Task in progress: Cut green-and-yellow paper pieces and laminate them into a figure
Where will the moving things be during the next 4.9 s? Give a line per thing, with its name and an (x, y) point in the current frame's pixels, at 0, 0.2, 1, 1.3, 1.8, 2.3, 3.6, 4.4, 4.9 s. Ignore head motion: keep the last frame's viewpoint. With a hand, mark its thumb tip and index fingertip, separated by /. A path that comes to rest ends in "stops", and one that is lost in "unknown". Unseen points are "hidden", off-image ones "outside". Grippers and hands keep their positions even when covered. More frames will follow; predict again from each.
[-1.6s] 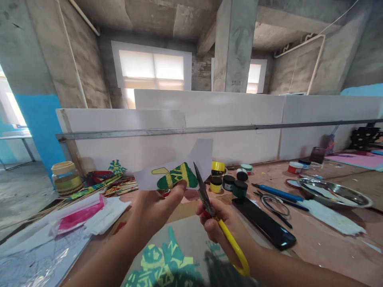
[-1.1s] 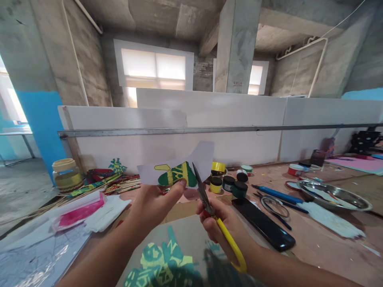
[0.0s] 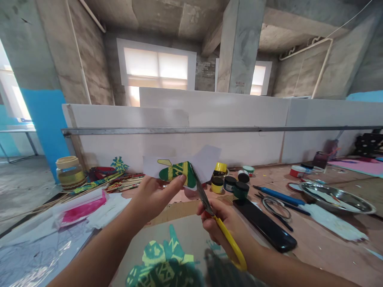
green-and-yellow painted paper piece: (178, 173) (178, 174) (185, 183) (186, 184) (185, 184) (187, 185) (183, 182) (190, 187) (187, 183)
left hand: (184, 174)/(181, 185) (185, 177)/(185, 184) (191, 187)/(190, 193) (192, 188)/(192, 194) (191, 188)/(191, 197) (192, 189)/(191, 197) (191, 184)/(186, 199) (192, 189)/(188, 202) (191, 184)/(190, 192)
right hand: (198, 217)/(200, 216) (202, 218)/(197, 217) (210, 219)/(198, 214) (210, 220)/(198, 214) (207, 219)/(199, 214) (206, 220)/(198, 214) (205, 220)/(199, 217) (212, 217)/(198, 213) (209, 218)/(197, 218)

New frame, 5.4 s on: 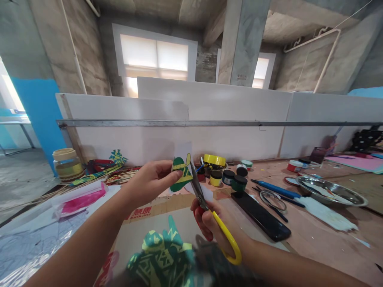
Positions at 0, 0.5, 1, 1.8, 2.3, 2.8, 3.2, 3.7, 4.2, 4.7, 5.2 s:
yellow-and-red-handled scissors: (208, 209) (207, 209) (207, 209) (205, 210) (206, 210) (206, 210) (207, 210) (208, 210) (206, 215) (204, 224) (204, 227)
green-and-yellow painted paper piece: (184, 174) (181, 173) (180, 172) (179, 170) (181, 174) (181, 173) (182, 174) (182, 174) (182, 176) (179, 189) (180, 192)
right hand: (204, 212)/(194, 212) (203, 213)/(194, 212) (202, 214)/(194, 213) (198, 212)/(185, 195) (197, 213)/(189, 206) (201, 211)/(188, 206) (202, 210)/(190, 206) (201, 212)/(192, 210) (196, 212)/(189, 212) (200, 228)/(183, 220) (200, 230)/(185, 224)

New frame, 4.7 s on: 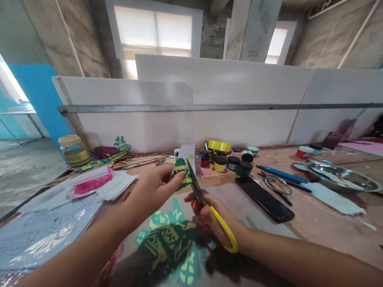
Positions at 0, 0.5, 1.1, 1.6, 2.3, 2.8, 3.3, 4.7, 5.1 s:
green-and-yellow painted paper piece: (182, 172) (183, 176) (182, 175) (182, 175) (182, 176) (181, 177) (188, 191) (187, 189) (183, 186)
left hand: (185, 174)/(182, 183) (185, 176)/(178, 188) (184, 175)/(176, 188) (185, 175)/(177, 189) (186, 176)/(178, 189) (183, 171)/(167, 187) (194, 184)/(195, 197) (191, 180)/(187, 196) (187, 178)/(179, 193)
right hand: (203, 209)/(186, 202) (202, 210)/(187, 205) (200, 208)/(188, 205) (196, 208)/(188, 205) (196, 209)/(188, 206) (193, 212)/(187, 207) (203, 211)/(188, 200) (199, 210)/(191, 205) (199, 211)/(189, 205)

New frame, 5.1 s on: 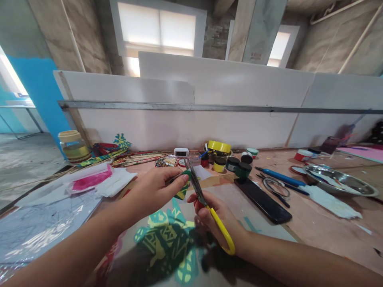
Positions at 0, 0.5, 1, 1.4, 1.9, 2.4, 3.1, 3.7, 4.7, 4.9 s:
green-and-yellow painted paper piece: (183, 184) (177, 183) (173, 180) (169, 177) (173, 182) (174, 182) (176, 183) (176, 183) (174, 182) (170, 178)
left hand: (187, 176)/(179, 191) (185, 177)/(179, 188) (184, 175)/(182, 178) (182, 172)/(177, 175) (184, 175)/(182, 179) (185, 177)/(183, 181) (185, 176)/(181, 185) (185, 176)/(181, 184) (183, 177)/(178, 181) (178, 177)/(171, 178)

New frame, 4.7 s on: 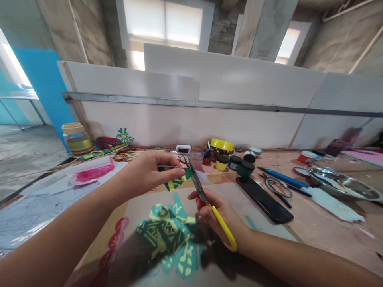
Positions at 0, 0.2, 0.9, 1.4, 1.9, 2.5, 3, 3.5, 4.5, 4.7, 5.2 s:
green-and-yellow painted paper piece: (177, 177) (173, 173) (173, 166) (174, 165) (175, 156) (180, 160) stops
left hand: (186, 172)/(181, 176) (181, 172)/(174, 173) (181, 164)/(174, 164) (179, 169)/(176, 160) (181, 161)/(177, 165) (184, 164)/(172, 176) (184, 165)/(174, 175) (184, 163)/(169, 175) (184, 164)/(171, 176) stops

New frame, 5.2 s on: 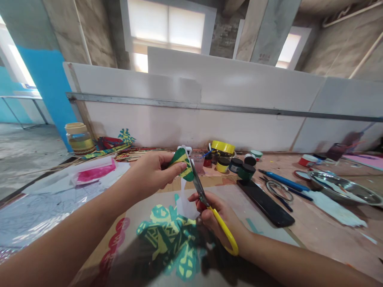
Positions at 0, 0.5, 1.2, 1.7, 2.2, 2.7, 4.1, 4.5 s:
green-and-yellow painted paper piece: (183, 164) (183, 165) (183, 166) (184, 166) (186, 167) (185, 168) (191, 175) (191, 174)
left hand: (188, 166)/(176, 177) (187, 165)/(174, 177) (186, 167)/(175, 178) (187, 168)/(174, 179) (188, 169)/(175, 180) (188, 169)/(174, 180) (193, 170)/(177, 189) (194, 170)/(176, 189)

